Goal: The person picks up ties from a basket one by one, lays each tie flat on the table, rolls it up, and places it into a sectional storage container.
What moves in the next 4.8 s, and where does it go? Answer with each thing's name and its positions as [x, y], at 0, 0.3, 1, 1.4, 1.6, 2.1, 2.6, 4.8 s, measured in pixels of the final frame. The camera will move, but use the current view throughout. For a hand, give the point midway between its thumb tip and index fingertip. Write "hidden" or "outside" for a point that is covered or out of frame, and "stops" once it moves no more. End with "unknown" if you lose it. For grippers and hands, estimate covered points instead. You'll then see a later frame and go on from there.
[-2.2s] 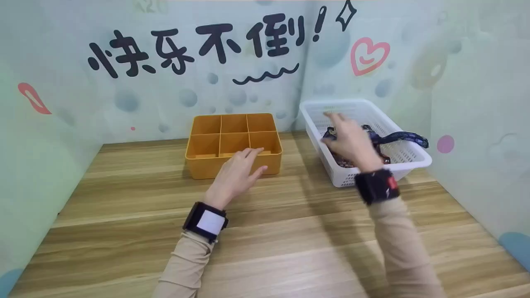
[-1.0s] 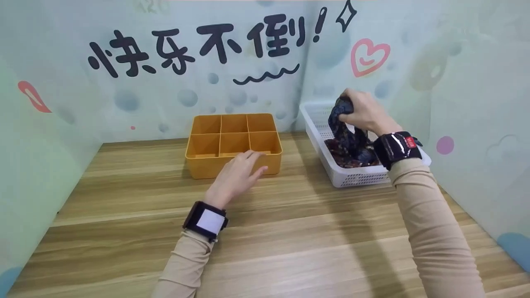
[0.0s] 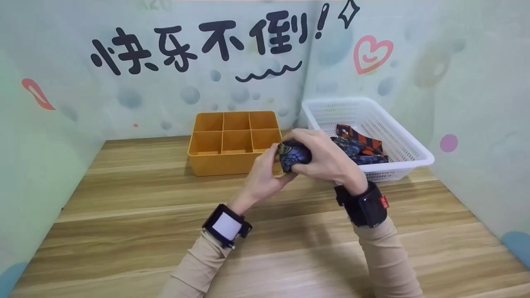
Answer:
navy blue floral tie: [295, 155] [299, 156] [300, 143] [307, 143] [309, 144] [310, 139] [314, 140] [271, 205]
left hand: [293, 154] [286, 160] [263, 148] [245, 151] [234, 152] [207, 154] [189, 152] unknown
right hand: [286, 149] [300, 148] [342, 127] [368, 125] [379, 120] [394, 106] [423, 102] [385, 227]

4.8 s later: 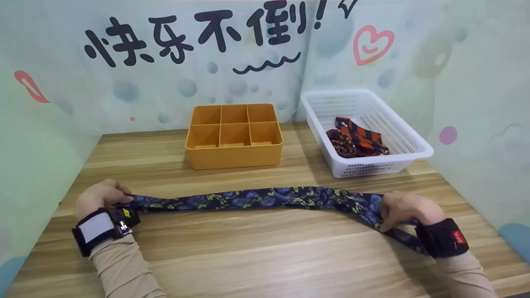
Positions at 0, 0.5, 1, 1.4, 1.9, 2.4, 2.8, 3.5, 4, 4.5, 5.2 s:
right hand: [383, 220] [383, 193] [380, 187] [379, 176] unknown

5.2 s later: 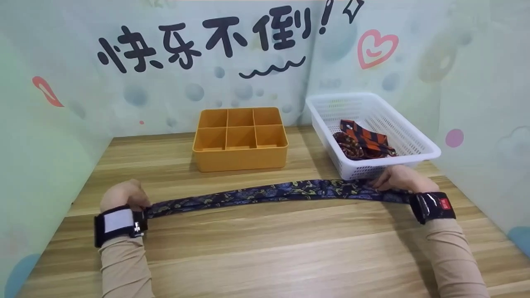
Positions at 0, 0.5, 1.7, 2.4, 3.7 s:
navy blue floral tie: [275, 192] [275, 192] [277, 195] [280, 194] [288, 193]
left hand: [144, 199] [142, 204] [158, 198] [170, 194] unknown
right hand: [373, 184] [381, 182] [382, 178] [379, 179] [165, 197]

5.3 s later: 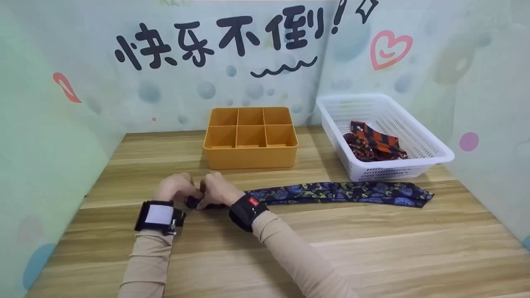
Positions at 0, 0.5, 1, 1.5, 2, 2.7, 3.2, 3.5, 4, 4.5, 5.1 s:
left hand: [194, 192] [196, 189] [203, 188] [207, 189] [212, 188] [216, 188] [219, 192] [217, 189] stops
right hand: [199, 197] [199, 196] [205, 196] [213, 197] [213, 192] [215, 192] [222, 195] [223, 194] stops

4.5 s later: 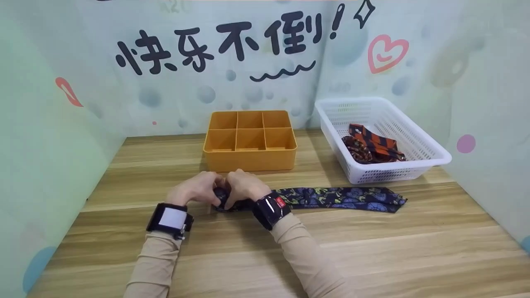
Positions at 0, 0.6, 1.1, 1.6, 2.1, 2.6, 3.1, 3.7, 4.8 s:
navy blue floral tie: [301, 198] [301, 198] [300, 199] [298, 199] [299, 200] [299, 202] [302, 202] [302, 204] [255, 203]
left hand: [218, 192] [220, 191] [225, 189] [226, 190] [225, 189] [228, 188] stops
right hand: [226, 195] [227, 197] [233, 196] [230, 194] [235, 195] [232, 191] [237, 194] stops

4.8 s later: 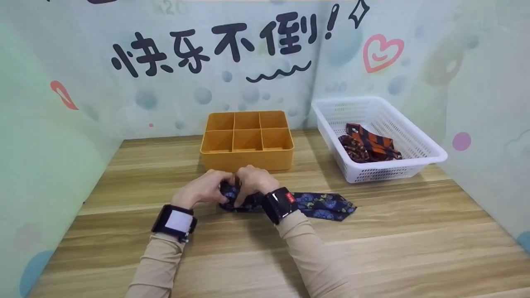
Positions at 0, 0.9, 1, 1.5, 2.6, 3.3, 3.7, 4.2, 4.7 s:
navy blue floral tie: [253, 204] [250, 204] [250, 205] [236, 199] [236, 196] [238, 192] [239, 191] stops
left hand: [228, 188] [229, 190] [229, 189] [230, 191] [231, 188] [234, 187] [239, 182] stops
right hand: [235, 191] [234, 190] [233, 190] [239, 195] [235, 187] [239, 186] [243, 186] stops

